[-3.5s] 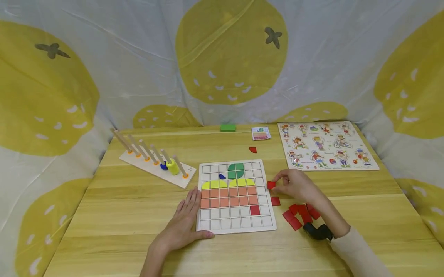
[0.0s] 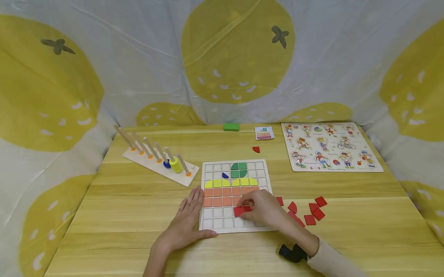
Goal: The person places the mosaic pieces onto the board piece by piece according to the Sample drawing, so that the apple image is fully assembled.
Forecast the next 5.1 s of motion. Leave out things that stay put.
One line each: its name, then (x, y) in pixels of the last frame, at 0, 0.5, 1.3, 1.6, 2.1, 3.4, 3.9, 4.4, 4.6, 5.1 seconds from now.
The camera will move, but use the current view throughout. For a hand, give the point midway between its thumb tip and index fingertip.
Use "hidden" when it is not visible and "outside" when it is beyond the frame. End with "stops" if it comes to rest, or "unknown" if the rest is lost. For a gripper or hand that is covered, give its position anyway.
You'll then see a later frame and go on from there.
red square tile: (310, 220) (310, 220) (310, 220) (310, 214) (301, 207) (228, 212) stops
right hand: (234, 214) (233, 213) (302, 221) (304, 219) (297, 211) (224, 214) (225, 214) (279, 203) stops

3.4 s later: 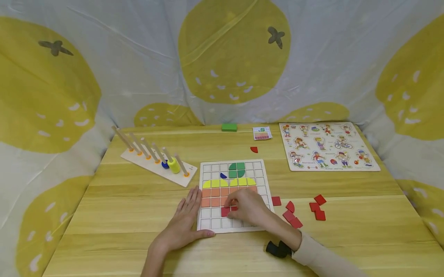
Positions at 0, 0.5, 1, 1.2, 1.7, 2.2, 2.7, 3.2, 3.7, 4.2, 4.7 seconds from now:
red square tile: (277, 201) (277, 201) (277, 201) (277, 202) (278, 197) (221, 216) (217, 214) stops
right hand: (222, 214) (222, 214) (277, 203) (275, 204) (275, 201) (221, 217) (212, 215) (212, 214) (264, 201) (286, 220) (284, 212)

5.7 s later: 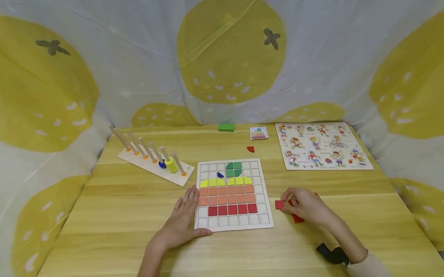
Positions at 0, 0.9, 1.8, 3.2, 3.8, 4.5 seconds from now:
red square tile: (280, 205) (208, 210) (203, 211) stops
right hand: (278, 207) (205, 214) (199, 213) (292, 222) (295, 224) (288, 201)

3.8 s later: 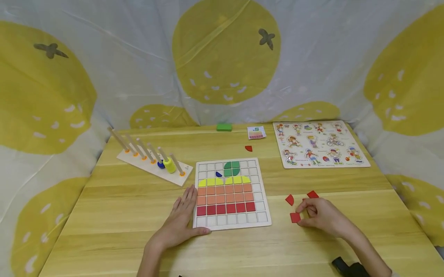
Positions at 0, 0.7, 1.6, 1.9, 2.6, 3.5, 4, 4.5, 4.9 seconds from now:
red quarter-circle tile: (290, 199) (288, 198) (285, 197) (261, 204) (252, 216) stops
red square tile: (296, 218) (294, 211) (294, 211) (294, 211) (294, 211) (294, 211) (293, 210) (251, 212) (241, 216)
right hand: (293, 221) (286, 199) (278, 200) (255, 210) (246, 219) (281, 212) (290, 214) (250, 215) (238, 218)

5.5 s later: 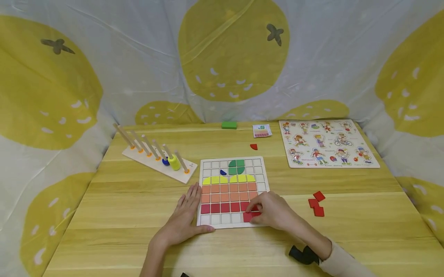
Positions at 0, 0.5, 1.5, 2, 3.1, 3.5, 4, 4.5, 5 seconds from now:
red square tile: (319, 196) (319, 196) (319, 196) (315, 196) (237, 217) stops
red square tile: (318, 211) (318, 211) (318, 211) (318, 211) (318, 211) (318, 211) (318, 211) (318, 211) (298, 202)
right hand: (244, 220) (242, 219) (317, 198) (312, 197) (234, 219) (232, 221) (275, 202) (313, 213) (293, 205)

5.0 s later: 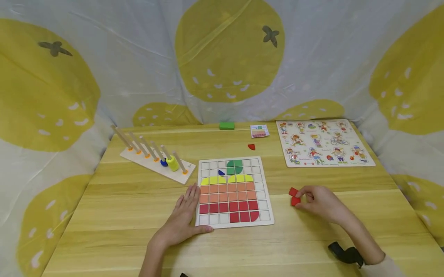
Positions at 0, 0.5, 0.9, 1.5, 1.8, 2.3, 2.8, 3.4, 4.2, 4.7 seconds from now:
red square tile: (296, 201) (229, 215) (225, 215) (224, 218) stops
red square tile: (293, 192) (293, 192) (293, 192) (293, 192) (293, 192) (293, 192) (288, 191) (223, 214) (214, 218) (214, 218)
right hand: (291, 204) (225, 216) (221, 217) (219, 219) (226, 213) (290, 196) (286, 195) (222, 218) (209, 220) (230, 187)

